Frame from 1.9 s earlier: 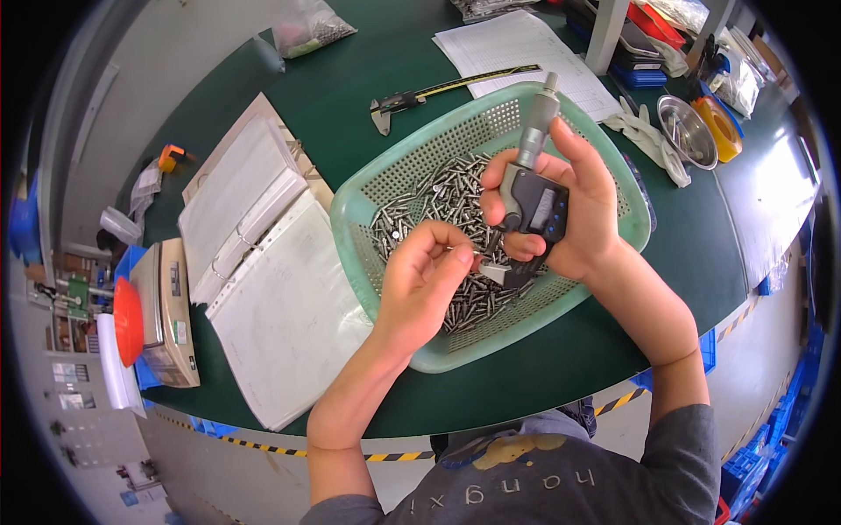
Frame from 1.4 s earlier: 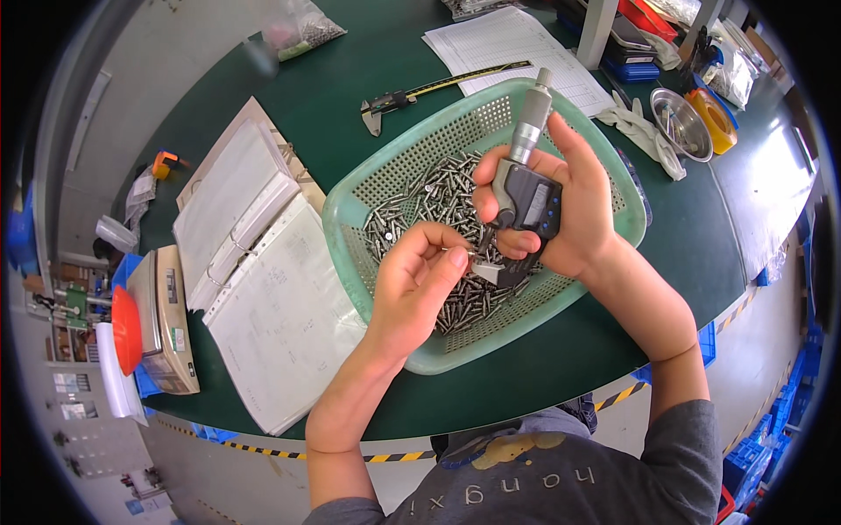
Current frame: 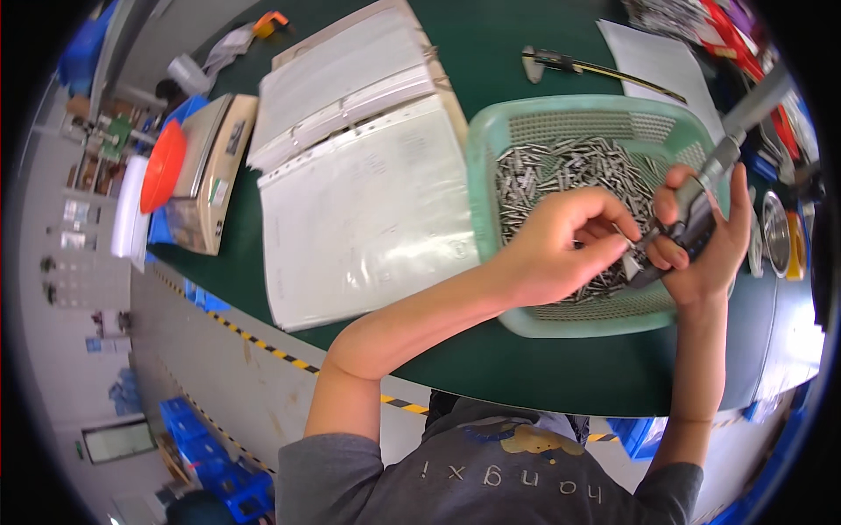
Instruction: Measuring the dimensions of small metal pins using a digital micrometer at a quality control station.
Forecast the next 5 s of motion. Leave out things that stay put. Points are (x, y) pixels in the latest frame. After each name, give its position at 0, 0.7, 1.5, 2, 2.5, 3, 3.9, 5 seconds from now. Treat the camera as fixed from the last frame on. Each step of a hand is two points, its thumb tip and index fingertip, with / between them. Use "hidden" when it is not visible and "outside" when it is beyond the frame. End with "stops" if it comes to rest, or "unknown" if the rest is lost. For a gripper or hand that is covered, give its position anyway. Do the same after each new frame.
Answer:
digital micrometer: (692, 210) (697, 207) (688, 210) (681, 211) (672, 208) stops
small metal pin: (624, 238) (634, 235) (633, 236) (606, 237) (598, 236) hidden hidden hidden
left hand: (621, 246)/(629, 236) (632, 246)/(639, 239) (632, 247)/(639, 240) (605, 246)/(613, 235) (598, 246)/(605, 230) (556, 257)/(561, 229) (552, 256)/(550, 241) (598, 221)/(598, 222)

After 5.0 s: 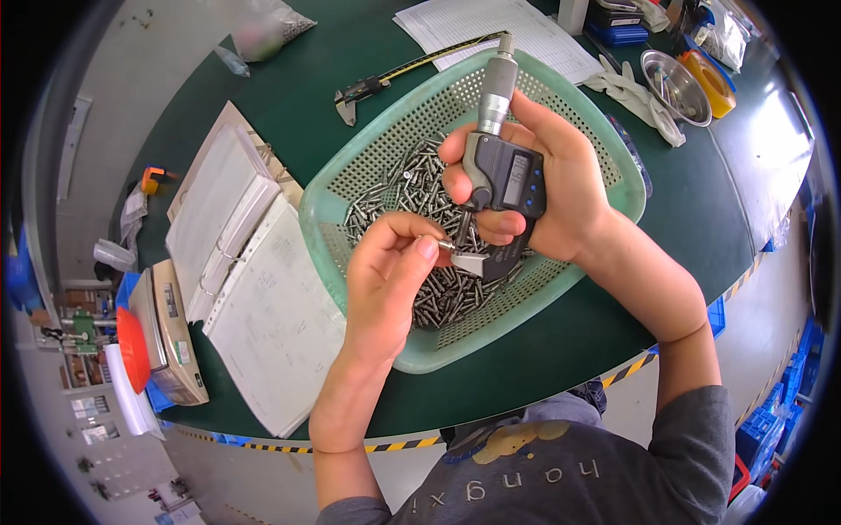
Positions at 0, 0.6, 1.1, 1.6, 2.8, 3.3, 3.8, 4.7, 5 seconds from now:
digital micrometer: (503, 168) (496, 172) (508, 152) (543, 125) (515, 162) (501, 169) (498, 176) (507, 154) (501, 165)
small metal pin: hidden hidden hidden hidden (433, 234) (444, 247) (451, 255) hidden hidden
left hand: (429, 238)/(437, 235) (434, 245)/(439, 238) (437, 286)/(431, 282) (463, 275)/(460, 276) (435, 241)/(425, 232) (435, 253)/(431, 232) (443, 260)/(443, 246) (411, 293)/(410, 284) (433, 266)/(426, 261)
right hand: (514, 91)/(450, 149) (509, 80)/(451, 160) (530, 75)/(471, 129) (553, 69)/(495, 97) (538, 76)/(472, 133) (516, 91)/(456, 152) (500, 83)/(451, 167) (532, 73)/(462, 130) (521, 83)/(457, 145)

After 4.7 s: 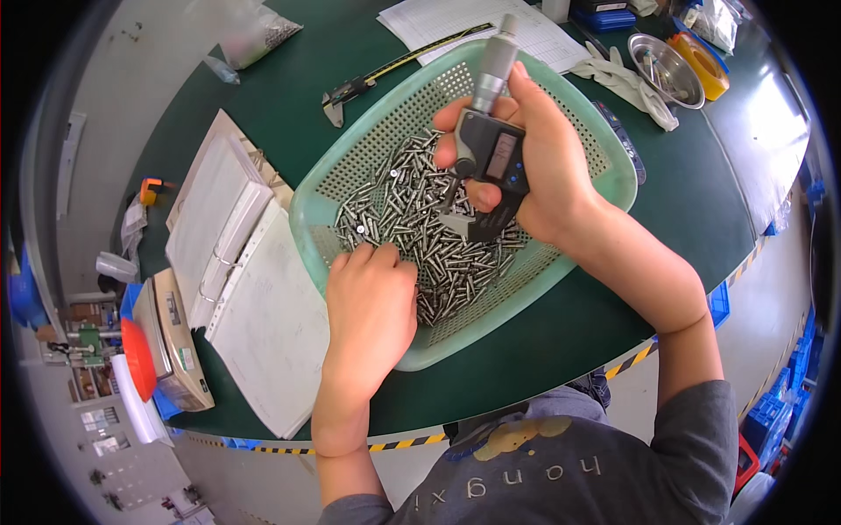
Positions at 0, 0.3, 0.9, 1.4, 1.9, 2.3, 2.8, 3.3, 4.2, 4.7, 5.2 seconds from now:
digital micrometer: (490, 147) (485, 158) (481, 166) (478, 173) (475, 168) (458, 160) (470, 168) (488, 156) (482, 170) stops
small metal pin: hidden hidden hidden hidden hidden hidden (430, 272) (436, 231) (439, 252) (440, 252) (437, 245)
left hand: (406, 290)/(405, 282) (425, 262)/(417, 257) (435, 257)/(430, 244) (440, 264)/(437, 252) (403, 298)/(395, 272) (396, 294)/(391, 289) (424, 273)/(413, 261) (430, 237)/(425, 215) (434, 258)/(431, 242) (439, 260)/(435, 242) (418, 283)/(412, 258)
right hand: (511, 64)/(444, 126) (500, 74)/(440, 141) (490, 80)/(433, 157) (482, 80)/(430, 166) (475, 76)/(429, 166) (484, 87)/(420, 149) (495, 92)/(434, 149) (502, 78)/(445, 139) (487, 87)/(432, 158) (482, 87)/(426, 167) (473, 84)/(431, 171)

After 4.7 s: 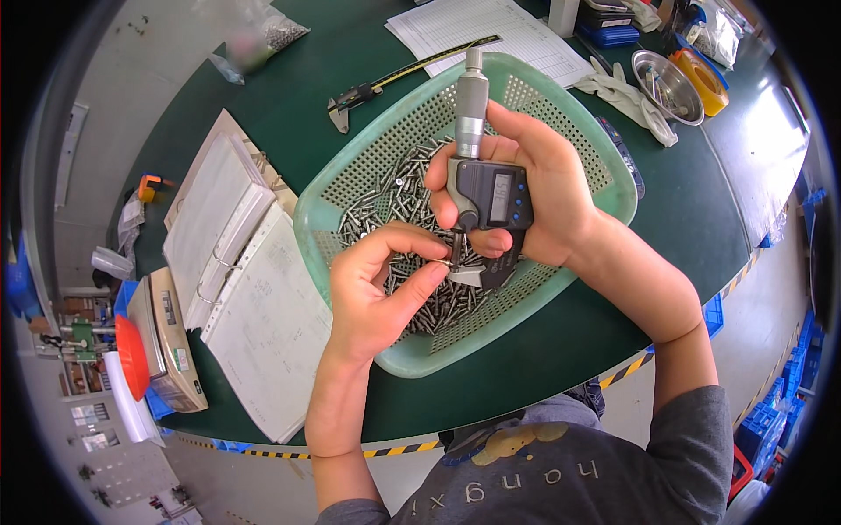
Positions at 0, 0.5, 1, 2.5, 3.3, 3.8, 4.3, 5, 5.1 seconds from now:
digital micrometer: (486, 189) (489, 187) (488, 169) (493, 175) (496, 169) (497, 163) (495, 171) stops
left hand: (442, 271)/(440, 252) (419, 292)/(414, 268) (406, 302)/(404, 295) (417, 254)/(421, 231) (409, 284)/(394, 250) (406, 286)/(402, 281) (407, 241)/(415, 231) stops
right hand: (492, 101)/(434, 179) (484, 97)/(439, 183) (505, 85)/(443, 152) (507, 96)/(445, 159) (512, 82)/(451, 156) (523, 88)/(457, 140) (509, 93)/(451, 151) (504, 99)/(446, 157) (503, 99)/(445, 157)

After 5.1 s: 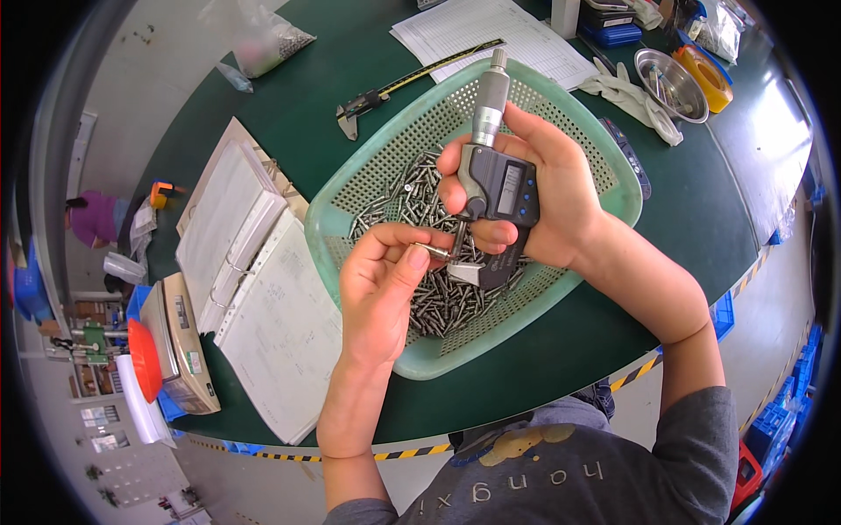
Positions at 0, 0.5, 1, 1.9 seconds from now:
small metal pin: (435, 251) (438, 253) (411, 238) (436, 250)
left hand: (418, 249)/(424, 235) (421, 252)/(427, 238) (389, 239)/(396, 221) (419, 255)/(425, 231)
right hand: (506, 104)/(450, 164) (510, 94)/(453, 165) (516, 89)/(456, 149) (506, 101)/(446, 160)

